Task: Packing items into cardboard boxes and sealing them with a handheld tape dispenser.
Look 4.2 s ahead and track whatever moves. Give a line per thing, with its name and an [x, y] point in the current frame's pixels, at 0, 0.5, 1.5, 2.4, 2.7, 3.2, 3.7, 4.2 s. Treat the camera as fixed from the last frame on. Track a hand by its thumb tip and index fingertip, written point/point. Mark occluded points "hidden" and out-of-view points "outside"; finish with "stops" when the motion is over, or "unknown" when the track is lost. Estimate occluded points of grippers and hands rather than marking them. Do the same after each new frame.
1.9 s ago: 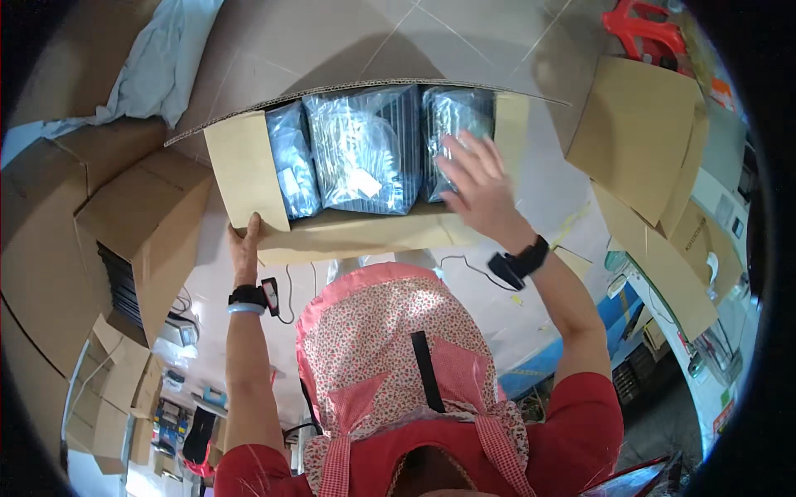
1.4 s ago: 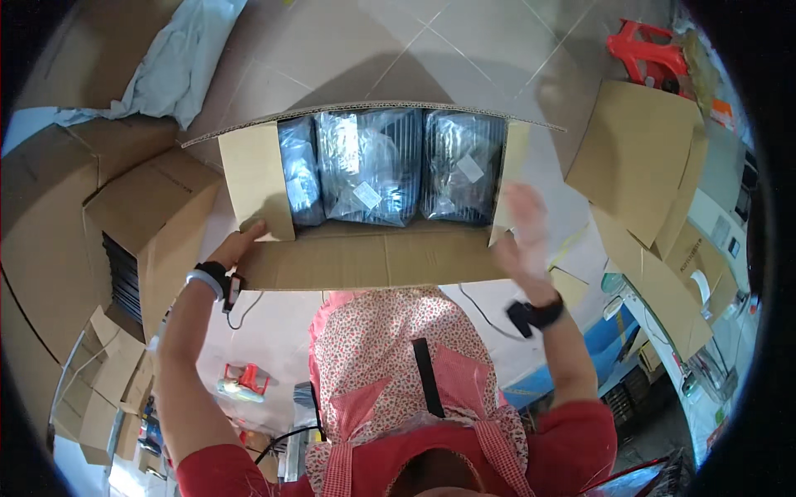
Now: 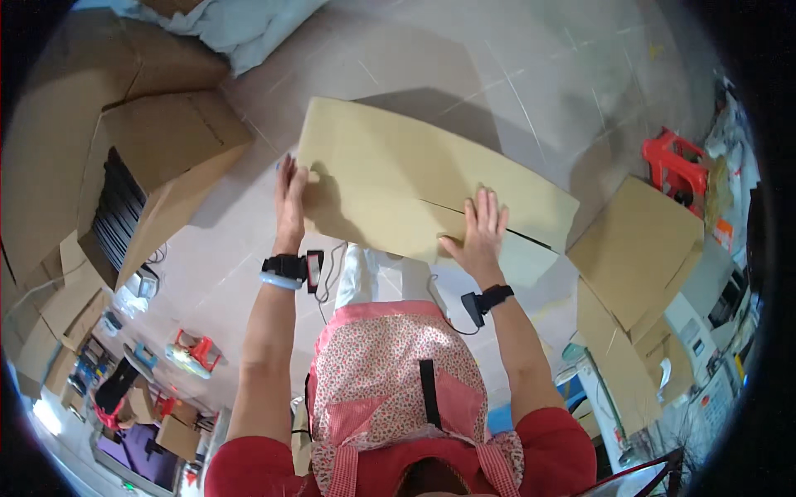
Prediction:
long cardboard box: [429, 186] [429, 181] [437, 197] [386, 188] [362, 177] [407, 193] [425, 200] [421, 199]
orange and blue tape dispenser: hidden [295, 179] [295, 179] [295, 179] [293, 178] [371, 296] [566, 213] [584, 279]
left hand: [311, 171]/[287, 155] [336, 152]/[310, 142] [328, 141]/[300, 144] [340, 149]/[313, 141] [342, 150]/[317, 135] [327, 149]/[305, 143] [300, 143]/[285, 150] [310, 154]/[290, 159]
right hand: [446, 238]/[469, 200] [459, 183]/[477, 155] [567, 239]/[571, 232] [309, 235]/[309, 218] [296, 183]/[303, 169] [377, 299]/[376, 271] [564, 236]/[579, 234] [593, 284]/[591, 276]

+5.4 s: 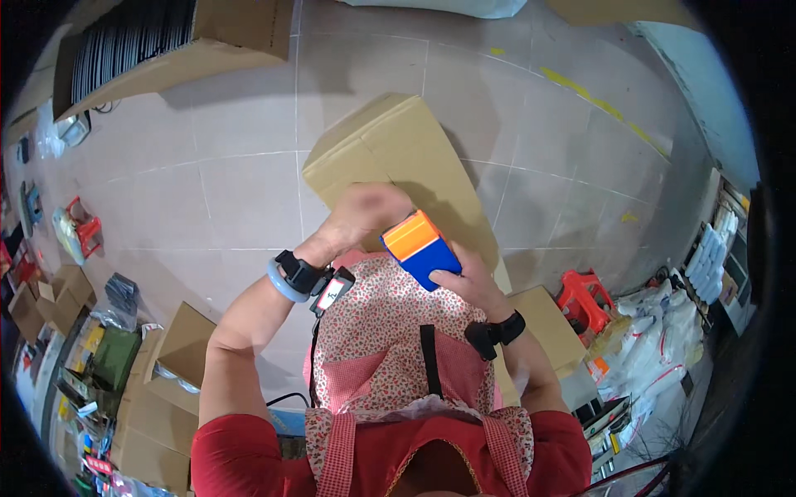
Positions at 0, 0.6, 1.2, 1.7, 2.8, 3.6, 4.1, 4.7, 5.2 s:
long cardboard box: [404, 180] [404, 180] [404, 180] [422, 211] [424, 241] [414, 230] [403, 248] [447, 282] [447, 282]
orange and blue tape dispenser: [420, 248] [439, 243] [420, 222] [446, 278] [479, 330] [458, 280] [424, 365] [424, 366] [414, 354]
left hand: [405, 202]/[411, 208] [332, 103]/[334, 107] [356, 115]/[355, 106] [376, 130]/[357, 98] [465, 255]/[479, 229] [464, 253]/[478, 229] [413, 175]/[411, 142] [459, 365]/[455, 361] [520, 319]/[517, 316]
right hand: [432, 275]/[429, 242] [449, 264]/[448, 245] [425, 235]/[430, 229] [450, 290]/[452, 275] [479, 341]/[483, 328] [454, 288]/[458, 289] [425, 365]/[420, 366] [424, 381]/[429, 374] [416, 373]/[420, 363]

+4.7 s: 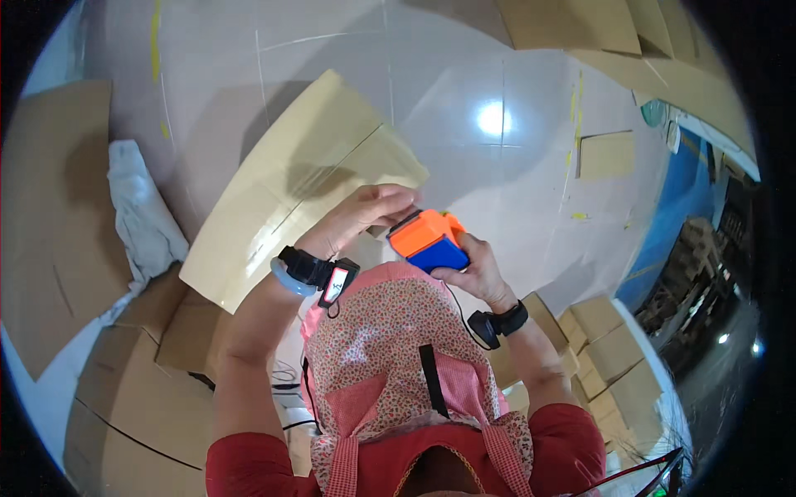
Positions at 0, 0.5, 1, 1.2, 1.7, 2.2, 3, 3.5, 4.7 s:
long cardboard box: [305, 186] [305, 186] [305, 186] [317, 182] [320, 182] [323, 184] [287, 208] [337, 138] [386, 85]
orange and blue tape dispenser: [429, 241] [430, 231] [438, 243] [423, 220] [374, 234] [332, 195] [363, 163] [421, 244] [423, 240]
left hand: [398, 207]/[409, 196] [300, 53]/[303, 56] [282, 74]/[276, 71] [308, 83]/[303, 74] [320, 77]/[319, 76] [333, 75]/[337, 69] [222, 293]/[226, 291] [256, 259]/[274, 258] [233, 140]/[238, 138]
right hand: [434, 270]/[445, 240] [442, 257]/[449, 226] [446, 258]/[451, 240] [432, 234]/[441, 222] [393, 249]/[397, 232] [404, 147]/[400, 138] [360, 204]/[362, 175] [418, 279]/[433, 260] [428, 272]/[436, 253]

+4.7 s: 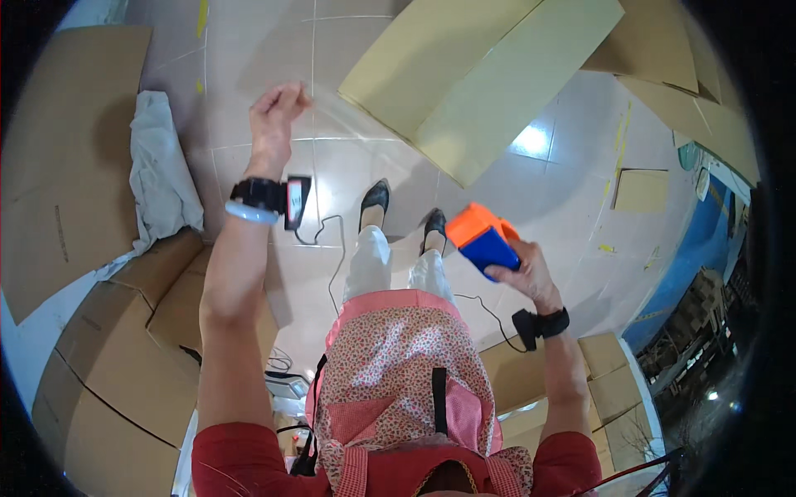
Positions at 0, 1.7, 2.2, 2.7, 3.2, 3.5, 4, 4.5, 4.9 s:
long cardboard box: [479, 68] [452, 111] [609, 375] stops
orange and blue tape dispenser: [483, 240] [470, 217] [493, 281] [456, 335] [410, 389] [424, 426] [483, 404] [480, 401] [440, 421]
left hand: [300, 87]/[304, 87] [346, 77]/[356, 62] [425, 163]/[463, 167] [307, 160]/[312, 130] [537, 324]/[532, 305] [572, 392]/[573, 380] [553, 395]/[553, 385] [562, 377]/[567, 363] [559, 388]/[564, 377]
right hand: [489, 273]/[497, 256] [463, 218]/[479, 221] [488, 279]/[492, 289] [462, 351]/[457, 352] [419, 401]/[410, 400] [434, 433]/[423, 433] [487, 416]/[482, 418] [485, 412]/[483, 414] [455, 427]/[448, 429]

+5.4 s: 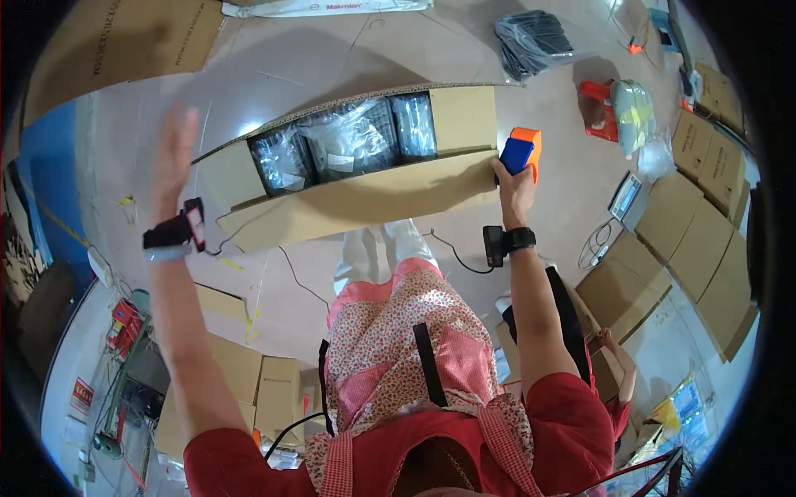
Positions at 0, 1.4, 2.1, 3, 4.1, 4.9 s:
orange and blue tape dispenser: [520, 154] [505, 85] [290, 193] [309, 199] [580, 181] [528, 148]
long cardboard box: [354, 162] [358, 169] [265, 200] [280, 199] [357, 184] [366, 175]
left hand: [191, 134]/[186, 116] [240, 191]/[233, 190] [201, 224]/[196, 216] [206, 218]/[213, 216] [204, 215]/[196, 213] [352, 196]/[346, 173]
right hand: [497, 163]/[516, 174] [494, 119]/[517, 99] [301, 221]/[305, 187] [321, 212]/[319, 196] [590, 197]/[588, 176] [538, 159]/[539, 142]

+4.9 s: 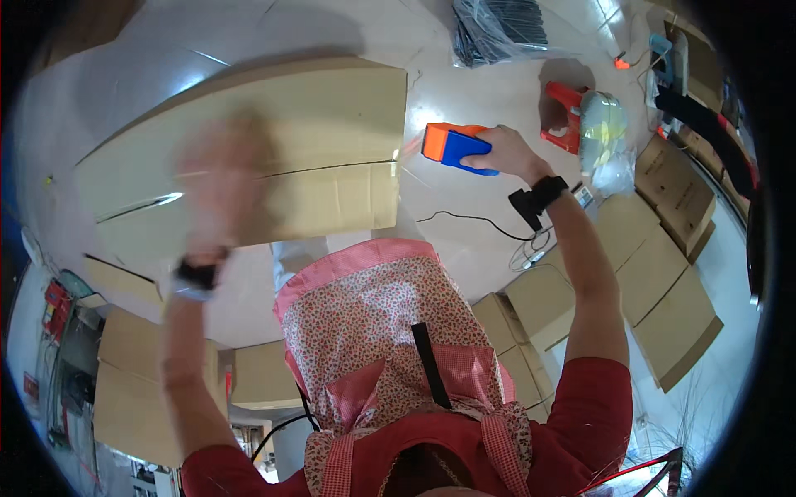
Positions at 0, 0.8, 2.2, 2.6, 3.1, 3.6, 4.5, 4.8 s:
orange and blue tape dispenser: [459, 147] [464, 231] [468, 116] [426, 143] [449, 146] [403, 137] [397, 276] [395, 249]
long cardboard box: [255, 168] [255, 168] [238, 157] [290, 151] [329, 149] [329, 153] [328, 161] [328, 161]
left hand: [227, 192]/[222, 162] [161, 152]/[129, 128] [115, 179]/[103, 174] [371, 168]/[388, 120] [364, 166]/[374, 117] unknown
right hand: [470, 163]/[476, 141] [459, 239]/[471, 238] [455, 122]/[450, 127] [415, 155]/[424, 158] [434, 176]/[431, 168] [404, 162]/[412, 153] [391, 299]/[397, 282] [393, 279]/[398, 264]

